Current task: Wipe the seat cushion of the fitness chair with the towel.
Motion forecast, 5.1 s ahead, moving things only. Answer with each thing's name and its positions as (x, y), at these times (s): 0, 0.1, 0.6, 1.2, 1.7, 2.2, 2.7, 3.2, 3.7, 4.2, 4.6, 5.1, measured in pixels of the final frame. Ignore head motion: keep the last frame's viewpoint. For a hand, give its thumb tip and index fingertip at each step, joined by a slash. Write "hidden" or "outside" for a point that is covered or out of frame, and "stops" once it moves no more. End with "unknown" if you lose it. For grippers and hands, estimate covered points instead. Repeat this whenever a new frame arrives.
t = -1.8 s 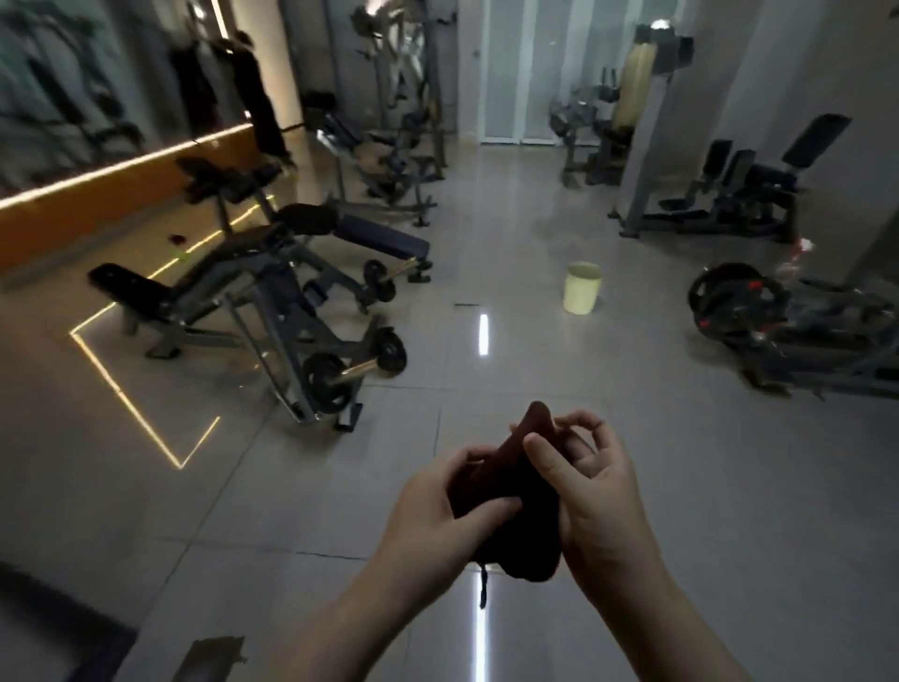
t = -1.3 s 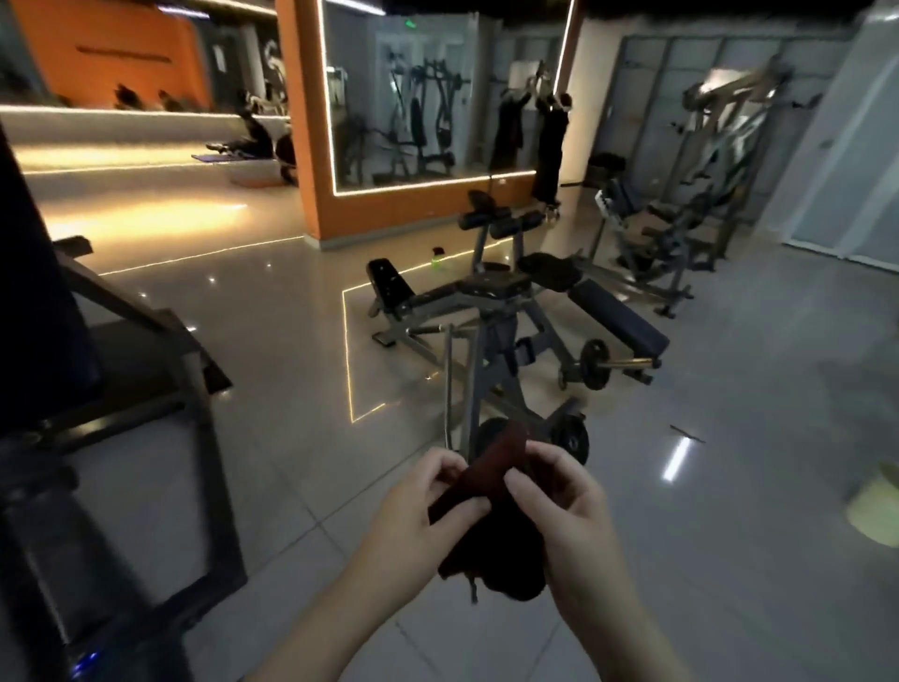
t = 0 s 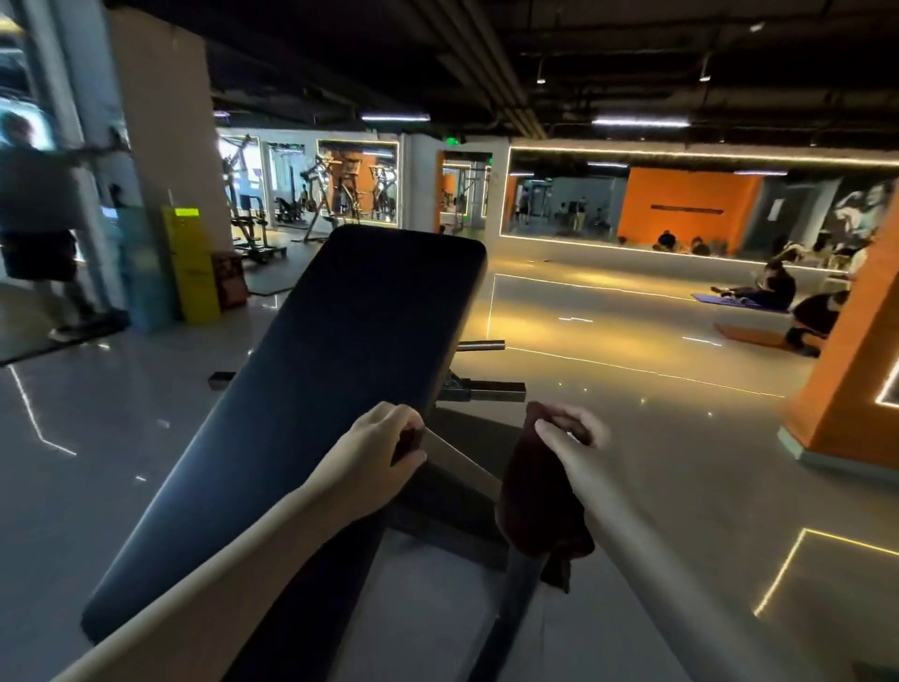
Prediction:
dark reddish-brown towel: (542, 492) (523, 470) (500, 323) (472, 322) (486, 307) (485, 308) (457, 392) (462, 354) (479, 330) (423, 464) (478, 351) (417, 477)
left hand: (424, 453)/(424, 425) (413, 428)/(413, 399) (437, 308)/(439, 275) (446, 300)/(450, 272) (447, 302)/(449, 274) (446, 303)/(443, 273) (428, 341)/(427, 311) (424, 345)/(423, 316) (417, 349)/(418, 322) (407, 373)/(415, 338) (393, 400)/(397, 363) (385, 408)/(389, 372)
right hand: (534, 420)/(541, 404) (516, 407)/(520, 393) (498, 272)/(501, 259) (464, 279)/(467, 265) (477, 256)/(477, 246) (473, 256)/(472, 250) (441, 343)/(441, 330) (457, 306)/(458, 297) (470, 279)/(468, 272) (420, 398)/(417, 394) (461, 299)/(456, 293) (419, 419)/(413, 412)

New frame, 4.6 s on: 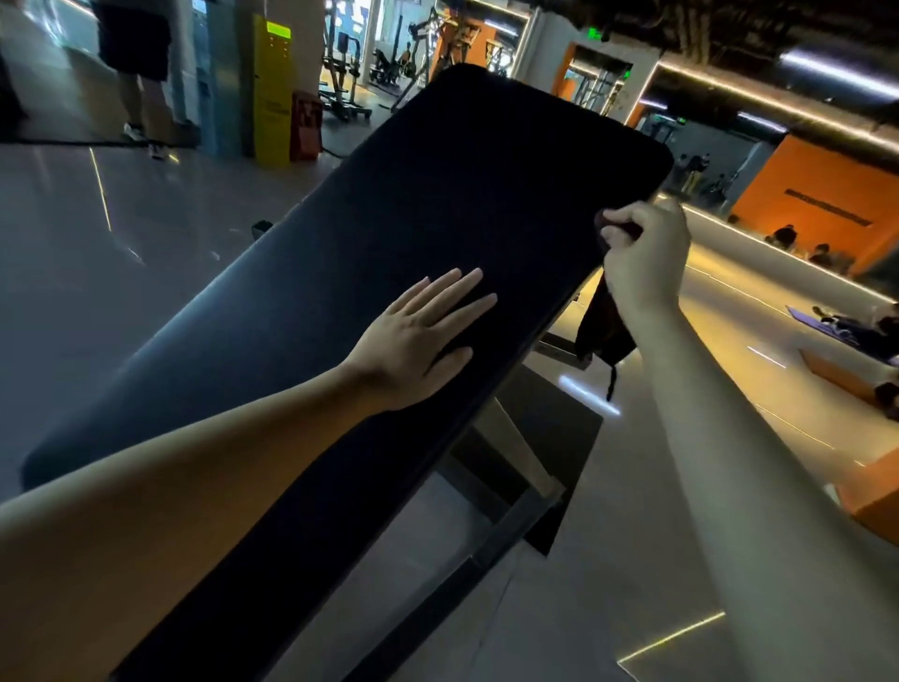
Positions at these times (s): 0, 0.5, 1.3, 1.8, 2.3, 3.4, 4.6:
dark reddish-brown towel: (605, 312) (467, 465) (379, 552) (482, 429) (309, 646) (323, 626) outside
left hand: (467, 344)/(488, 291) (453, 352)/(471, 300) (416, 412)/(430, 349) (386, 445)/(404, 384) (349, 486)/(371, 418) (269, 570)/(297, 489) (262, 578)/(294, 490)
right hand: (614, 226)/(609, 214) (494, 385)/(490, 371) (422, 463)/(417, 463) (512, 357)/(505, 349) (365, 530)/(365, 519) (352, 545)/(353, 538) (287, 634)/(291, 626)

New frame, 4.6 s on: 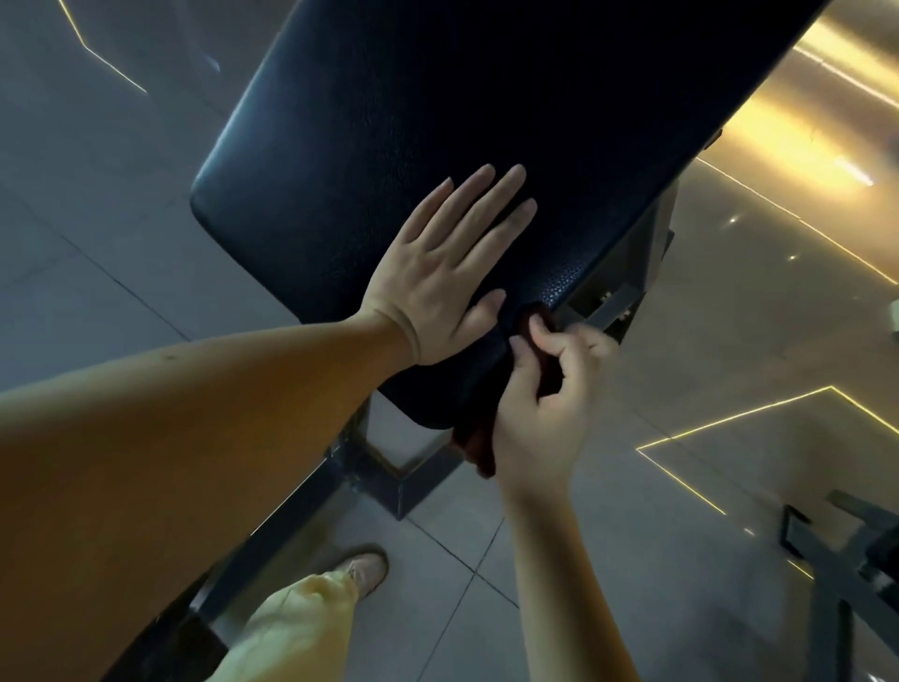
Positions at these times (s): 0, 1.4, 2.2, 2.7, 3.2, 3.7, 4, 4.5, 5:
dark reddish-brown towel: (494, 405) (757, 128) outside outside outside outside outside outside outside
left hand: (501, 287)/(521, 197) (658, 110)/(692, 36) outside outside outside outside outside outside outside
right hand: (529, 340)/(535, 331) outside outside outside outside outside outside outside outside

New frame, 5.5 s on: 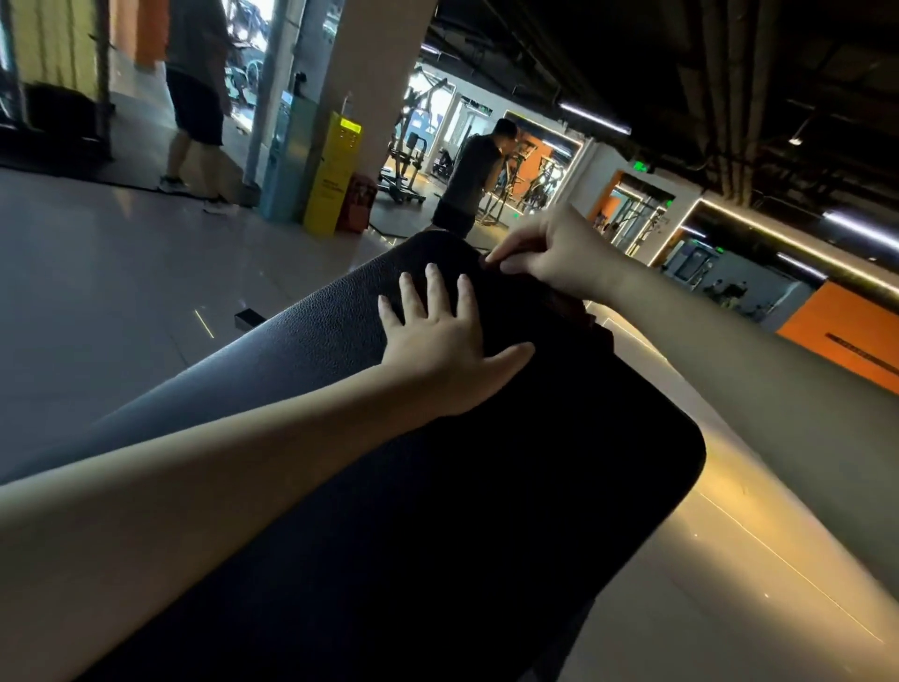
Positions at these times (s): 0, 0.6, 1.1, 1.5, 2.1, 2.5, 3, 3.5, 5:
dark reddish-brown towel: (565, 307) (606, 342) (641, 366) (775, 504) (640, 355) (557, 292) (614, 335) (571, 316) outside
left hand: (524, 342)/(465, 267) (567, 399)/(514, 301) (576, 409)/(518, 303) (573, 405)/(519, 303) (557, 389)/(512, 299) (514, 334)/(454, 260) (512, 334)/(458, 261) (571, 364)/(499, 298) outside
right hand: (506, 267)/(487, 259) (541, 296)/(523, 283) (575, 322)/(554, 307) (683, 415)/(667, 400) (569, 320)/(551, 309) (495, 267)/(484, 263) (539, 300)/(527, 295) (513, 280)/(501, 275) outside

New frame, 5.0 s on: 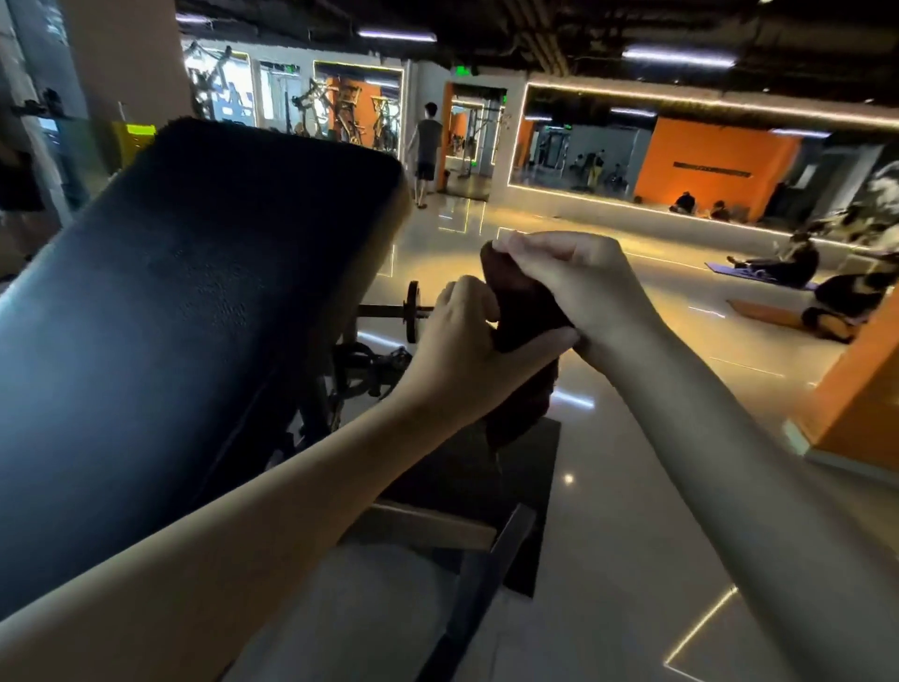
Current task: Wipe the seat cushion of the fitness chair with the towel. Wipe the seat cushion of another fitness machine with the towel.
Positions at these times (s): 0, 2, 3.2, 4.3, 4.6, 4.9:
dark reddish-brown towel: (521, 337) outside hidden hidden hidden hidden
right hand: (504, 241)/(494, 249) outside unknown

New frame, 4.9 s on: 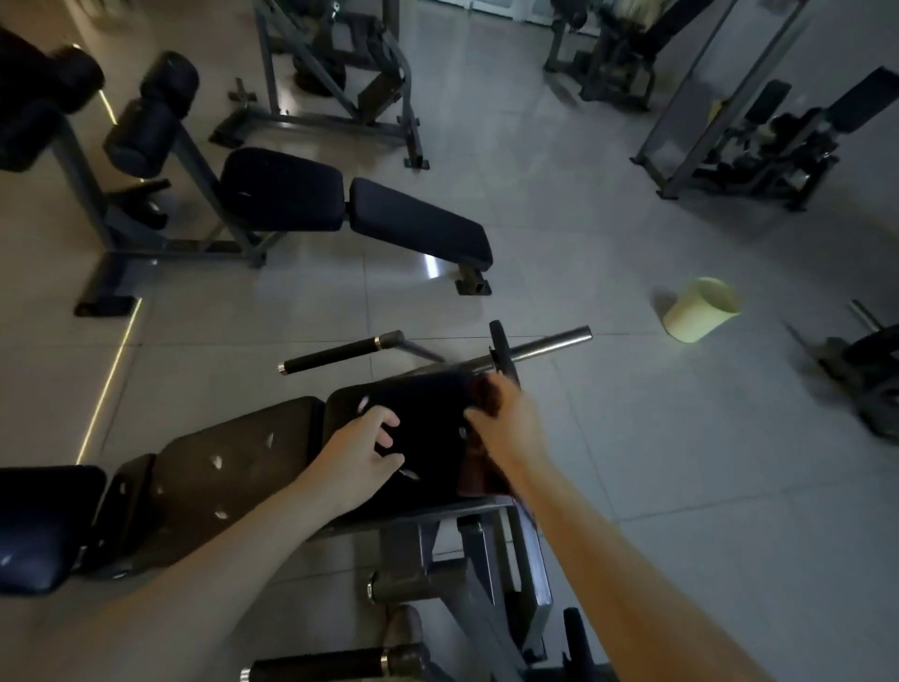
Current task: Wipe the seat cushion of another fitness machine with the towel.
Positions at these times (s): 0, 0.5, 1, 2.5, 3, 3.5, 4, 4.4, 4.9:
dark reddish-brown towel: (480, 439) (447, 408) (464, 448) (456, 412) (430, 461) (409, 405) (424, 395) (422, 466) (397, 400)
left hand: (401, 451)/(400, 419) (404, 483)/(385, 432) (401, 498)/(367, 412) (401, 499)/(361, 412) (399, 500)/(360, 412) (398, 501)/(365, 415) (388, 504)/(359, 413) (389, 504)/(359, 412) (385, 512)/(333, 452)
right hand: (468, 409)/(477, 383) (419, 436)/(424, 393) (446, 478)/(447, 437) (444, 438)/(438, 396) (426, 500)/(417, 456) (385, 424)/(392, 386) (403, 408)/(409, 374) (413, 508)/(405, 461) (379, 419)/(388, 388)

